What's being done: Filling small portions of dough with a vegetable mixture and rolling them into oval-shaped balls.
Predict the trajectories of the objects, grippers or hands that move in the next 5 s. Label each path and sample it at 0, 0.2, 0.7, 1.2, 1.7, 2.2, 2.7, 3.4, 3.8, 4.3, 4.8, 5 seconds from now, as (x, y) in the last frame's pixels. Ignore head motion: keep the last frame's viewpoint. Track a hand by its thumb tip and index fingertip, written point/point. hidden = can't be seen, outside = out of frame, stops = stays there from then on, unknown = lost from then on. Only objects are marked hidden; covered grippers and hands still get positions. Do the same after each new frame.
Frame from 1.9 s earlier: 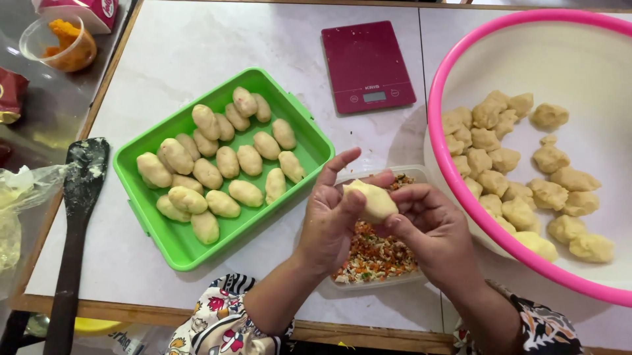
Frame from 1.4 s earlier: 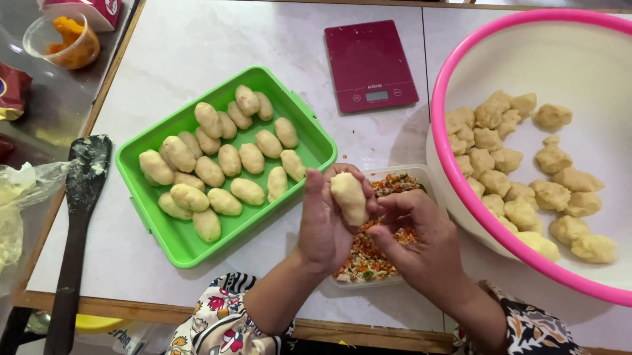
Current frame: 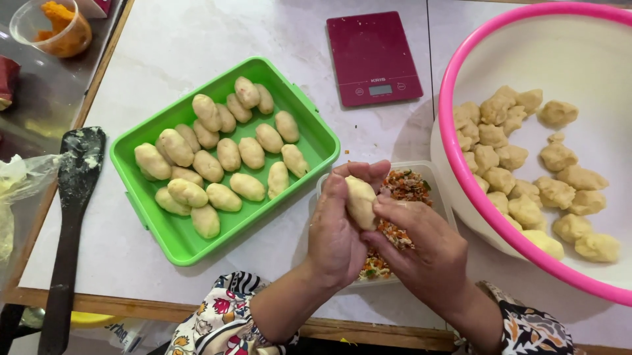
oval filled dough ball: (361, 202) (364, 208) (363, 213) (374, 205) (352, 211) (358, 205) (368, 197) (350, 216) (352, 215) (377, 209) (361, 207) (389, 224)
left hand: (337, 177)/(365, 170) (358, 184)/(377, 189) (358, 178)/(383, 170) (328, 174)/(377, 155) (352, 168)/(360, 193) (358, 183)/(364, 171) (350, 182)/(362, 177) (343, 190)/(364, 191) (339, 181)/(358, 190) (328, 195)/(357, 158) (320, 182)/(370, 190) (354, 234)/(381, 152)
right hand: (364, 232)/(376, 209) (369, 228)/(378, 217) (382, 216)/(398, 170) (364, 234)/(386, 180) (433, 227)/(441, 193) (430, 220)/(435, 193) (374, 233)/(394, 195) (362, 250)/(363, 224) (367, 242)/(369, 222) (389, 226)/(383, 186) (406, 226)/(416, 170) (423, 209)/(415, 175)

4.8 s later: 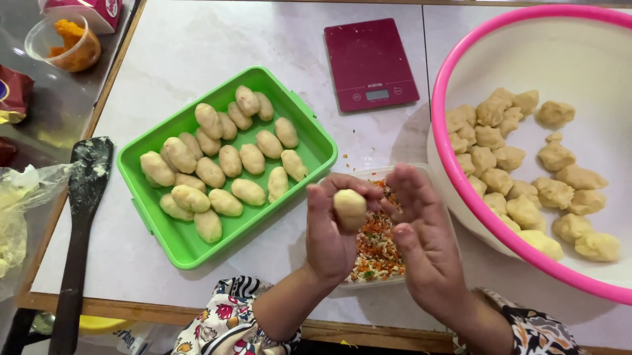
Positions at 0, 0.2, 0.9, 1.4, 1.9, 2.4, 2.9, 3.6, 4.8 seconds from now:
oval filled dough ball: (350, 209) (379, 225) (352, 225) (347, 231) (352, 194) (189, 148) (212, 162) stops
pale yellow dough portion: (555, 114) (555, 114) (555, 114) (555, 114) (555, 114) (555, 114) (555, 114) (568, 107) (368, 210)
left hand: (312, 186)/(362, 193) (342, 235)/(371, 156) (318, 201)/(361, 171) (294, 182)/(358, 173) (352, 191)/(355, 165) (212, 146)/(185, 135) (203, 156)/(178, 215) (350, 201)/(345, 182) (331, 178)/(393, 164)
right hand: (397, 228)/(406, 172) (414, 211)/(407, 178) (449, 257)/(400, 193) (355, 268)/(361, 208) (404, 241)/(412, 189) (411, 230)/(423, 194) outside (556, 116)/(561, 97) (386, 312)/(385, 194)

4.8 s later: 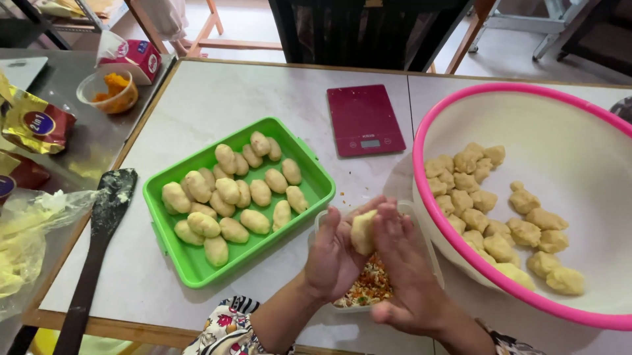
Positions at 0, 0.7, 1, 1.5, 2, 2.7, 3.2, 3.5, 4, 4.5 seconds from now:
pale yellow dough portion: (363, 232) (360, 237) (376, 235) (340, 212) (338, 204) (341, 210) (359, 232) stops
left hand: (333, 206)/(384, 197) (360, 234)/(382, 200) (388, 242)/(389, 206) (347, 206)/(344, 200) (352, 220)/(341, 193) (349, 218)/(345, 198) (361, 223)/(370, 230) (356, 229)/(365, 228) (368, 234)/(379, 217) (374, 247)/(378, 215)
right hand: (377, 314)/(377, 219) (388, 265)/(381, 214) (382, 242)/(383, 227) (381, 270)/(364, 256) (373, 265)/(358, 266) (373, 262)/(368, 255) (385, 246)/(380, 229) (361, 236)/(358, 221) (367, 233)/(365, 228) (372, 233)/(373, 222)

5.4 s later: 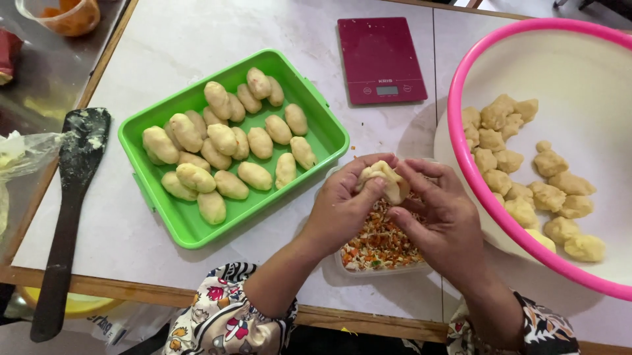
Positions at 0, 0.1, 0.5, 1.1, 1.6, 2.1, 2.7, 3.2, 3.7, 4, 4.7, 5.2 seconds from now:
pale yellow dough portion: (384, 183) (381, 183) (380, 191) (397, 187) (388, 193) (384, 206) (376, 202) (358, 194) (410, 191) (363, 205) (370, 202) (381, 199)
left hand: (381, 178)/(390, 156) (381, 173)/(393, 154) (395, 217)/(388, 156) (383, 181)/(408, 165) (383, 185)/(399, 167) (387, 192)/(401, 175) (362, 168)/(404, 175) (388, 181)/(380, 187) (394, 188)/(393, 158) (382, 178)/(384, 188) (376, 174)/(382, 184) (364, 175)/(391, 164)
right hand: (388, 210)/(401, 164) (389, 198)/(398, 175) (403, 206)/(403, 184) (418, 194)/(416, 188) (409, 196)/(401, 180) (391, 215)/(406, 179) (385, 209)/(386, 198) (452, 206)/(469, 199) (403, 211)/(415, 190) (441, 225)/(442, 183) (377, 235)/(383, 201) (378, 219)/(389, 191)

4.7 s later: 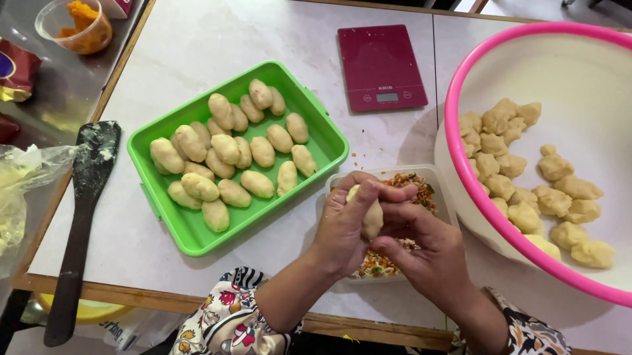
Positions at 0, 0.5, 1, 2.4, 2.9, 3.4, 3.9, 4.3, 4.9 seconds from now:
pale yellow dough portion: (367, 212) (379, 208) (361, 218) (425, 219) (363, 220) (419, 221) (364, 217) (420, 225) (364, 240)
left hand: (373, 184)/(378, 194) (362, 186)/(388, 174) (373, 179)/(374, 201) (340, 189)/(371, 159) (359, 179)/(372, 195) (378, 248)/(386, 165) (324, 182)/(390, 165) (374, 232)/(381, 167) (317, 182)/(365, 149)
right hand: (375, 244)/(381, 210) (376, 228)/(386, 201) (380, 244)/(398, 212) (454, 187)/(413, 202) (520, 252)/(481, 198) (422, 209)/(408, 210) (413, 230)/(381, 216) (450, 205)/(417, 209) (359, 325)/(382, 230)

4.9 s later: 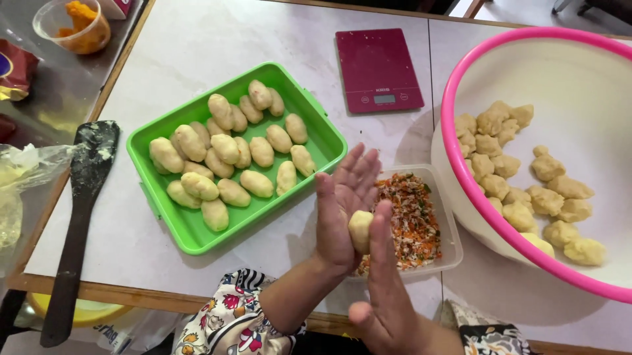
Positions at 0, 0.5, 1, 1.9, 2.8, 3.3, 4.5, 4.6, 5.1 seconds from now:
pale yellow dough portion: (362, 232) (383, 252) (424, 230) (349, 216) (159, 198) (222, 208) stops
lumpy dough portion: (547, 167) (547, 167) (547, 167) (547, 167) (547, 167) (547, 167) outside outside (542, 146)
left hand: (316, 176)/(363, 145) (336, 233)/(382, 145) (423, 253)/(424, 187) (356, 200)/(362, 183) (225, 203)/(194, 188) (261, 215)/(241, 185) (379, 177)/(392, 175) (364, 153)/(372, 149) (351, 159)/(357, 152)
right hand: (359, 313)/(380, 222) (414, 219)/(387, 205) (464, 313)/(440, 199) (350, 251)/(355, 172) (427, 296)/(410, 234) (580, 174)/(567, 153) outside (631, 129)/(625, 102) (543, 148)/(543, 146)

